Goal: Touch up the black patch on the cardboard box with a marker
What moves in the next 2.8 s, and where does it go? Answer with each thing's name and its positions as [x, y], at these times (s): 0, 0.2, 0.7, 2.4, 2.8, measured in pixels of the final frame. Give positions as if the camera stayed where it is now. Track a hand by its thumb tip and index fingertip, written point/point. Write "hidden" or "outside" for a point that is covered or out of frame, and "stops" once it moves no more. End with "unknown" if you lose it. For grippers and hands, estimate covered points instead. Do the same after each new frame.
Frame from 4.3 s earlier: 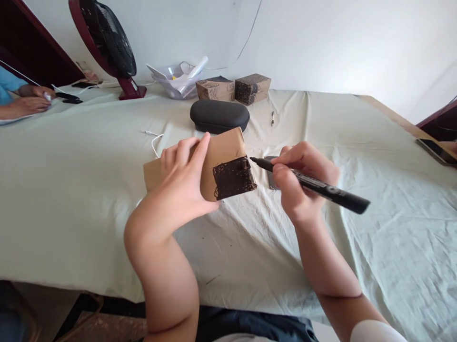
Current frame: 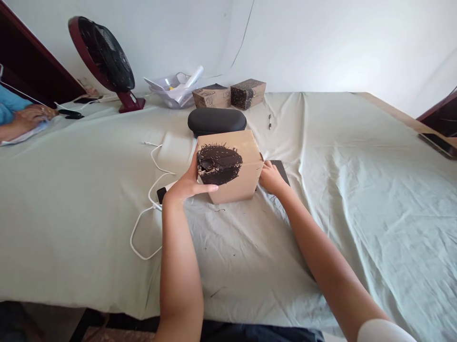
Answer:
cardboard box with black patch: [230, 166] [229, 165] [228, 164] [224, 176] [223, 173]
black smartphone: [281, 172] [276, 176] [273, 174] [256, 155] [280, 164]
left hand: [222, 188]/[202, 143] [221, 186]/[202, 143] [219, 182]/[200, 140] [217, 170]/[216, 152] [209, 171]/[206, 149]
right hand: [261, 174]/[254, 169] [267, 173]/[280, 158] [268, 170]/[270, 170] [274, 135]/[235, 148] [284, 159]/[284, 161]

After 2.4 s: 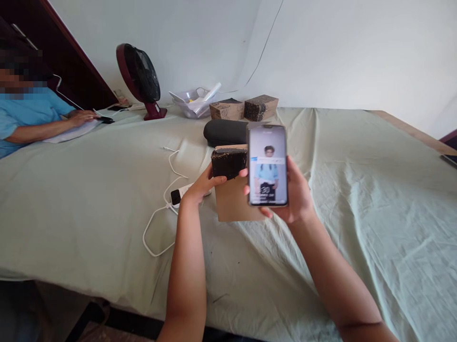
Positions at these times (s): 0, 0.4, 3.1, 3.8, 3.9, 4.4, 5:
cardboard box with black patch: [234, 183] [234, 180] [236, 159] [235, 177] [240, 178] [250, 157] [253, 166]
left hand: [229, 177]/[228, 160] [221, 177]/[219, 157] [182, 177]/[186, 153] [194, 184]/[182, 141] [205, 206]/[190, 141] [204, 197]/[192, 150] [223, 204]/[220, 145]
right hand: [284, 149]/[247, 158] [293, 171]/[293, 174] [283, 159]/[280, 136] [282, 179]/[285, 133] [282, 190]/[288, 132] [293, 191]/[307, 122] [290, 196]/[289, 135]

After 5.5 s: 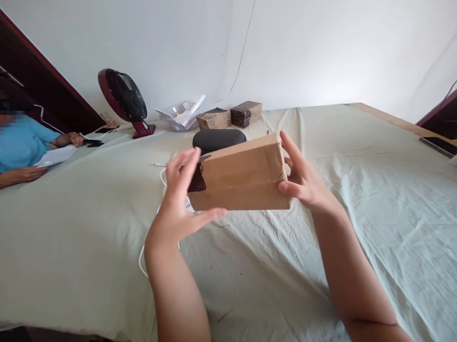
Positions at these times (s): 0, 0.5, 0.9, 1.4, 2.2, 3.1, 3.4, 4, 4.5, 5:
cardboard box with black patch: [239, 175] [230, 173] [236, 218] [220, 191] [216, 194] [223, 195] [223, 195] [222, 196] [224, 201] [230, 200]
black marker: [253, 200] [253, 200] [253, 200] [253, 200] [253, 200] hidden hidden [280, 177] [268, 183] [313, 221]
left hand: [222, 207]/[198, 149] [177, 168]/[175, 154] [195, 183]/[195, 174] [186, 203]/[187, 159] [195, 198]/[197, 165] [203, 199]/[209, 170] [202, 199]/[209, 171] [208, 209]/[205, 171] [215, 223]/[204, 166] [233, 224]/[224, 164]

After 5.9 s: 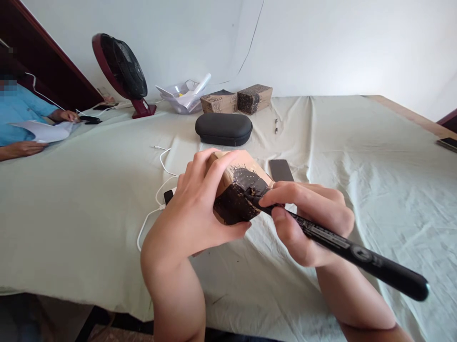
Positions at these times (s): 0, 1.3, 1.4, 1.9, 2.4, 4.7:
cardboard box with black patch: [241, 188] [239, 184] [240, 186] [236, 187] [235, 197] [217, 172]
black marker: [336, 245] [299, 264] [312, 263] [325, 201] [336, 245] [260, 177]
left hand: [237, 216]/[244, 155] [238, 211]/[238, 151] [239, 213]/[242, 154] [227, 217]/[231, 152] [221, 214]/[208, 143] [199, 191]/[194, 153]
right hand: [274, 209]/[266, 218] [257, 221]/[253, 235] [260, 218]/[258, 232] [278, 187]/[283, 198] [276, 224]/[275, 232] [258, 177]/[256, 171]

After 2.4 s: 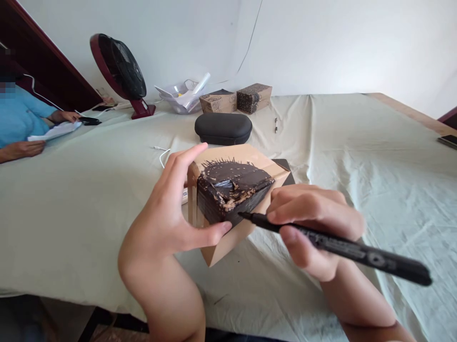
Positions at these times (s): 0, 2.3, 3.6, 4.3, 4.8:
cardboard box with black patch: [234, 198] [216, 172] [236, 172] [239, 177] [231, 173]
black marker: [336, 247] [260, 177] [300, 191] [318, 166] [263, 193]
black marker cap: hidden [256, 172] [243, 177] [288, 138] [264, 161]
left hand: [220, 215]/[207, 144] [199, 192]/[193, 153] [241, 175]/[245, 173] [238, 196]/[222, 140] [220, 189]/[210, 145]
right hand: [276, 225]/[275, 233] [258, 177]/[256, 171] [274, 182]/[265, 178] [291, 153]/[291, 148] [266, 184]/[252, 178]

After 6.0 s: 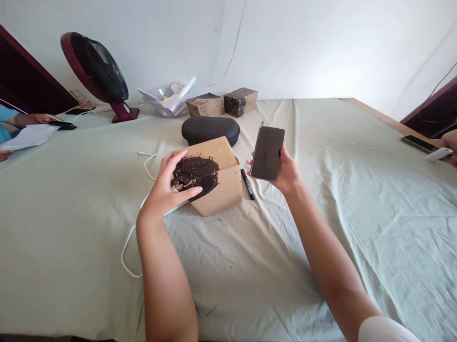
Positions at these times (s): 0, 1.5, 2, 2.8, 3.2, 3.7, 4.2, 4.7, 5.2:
cardboard box with black patch: [210, 176] [193, 173] [205, 171] [227, 151] [227, 152] [241, 171] [225, 170] [238, 167] [228, 147]
black smartphone: [267, 154] [230, 187] [271, 173] [276, 199] stops
left hand: [201, 186]/[188, 150] [207, 184]/[190, 149] [193, 180]/[173, 147] unknown
right hand: [278, 144]/[259, 148] [253, 156]/[206, 168] [277, 161]/[273, 171] [252, 186]/[263, 129] [255, 192]/[271, 122] [258, 214]/[273, 129] [251, 208]/[269, 124] [271, 170]/[286, 117] [296, 157]/[288, 116]

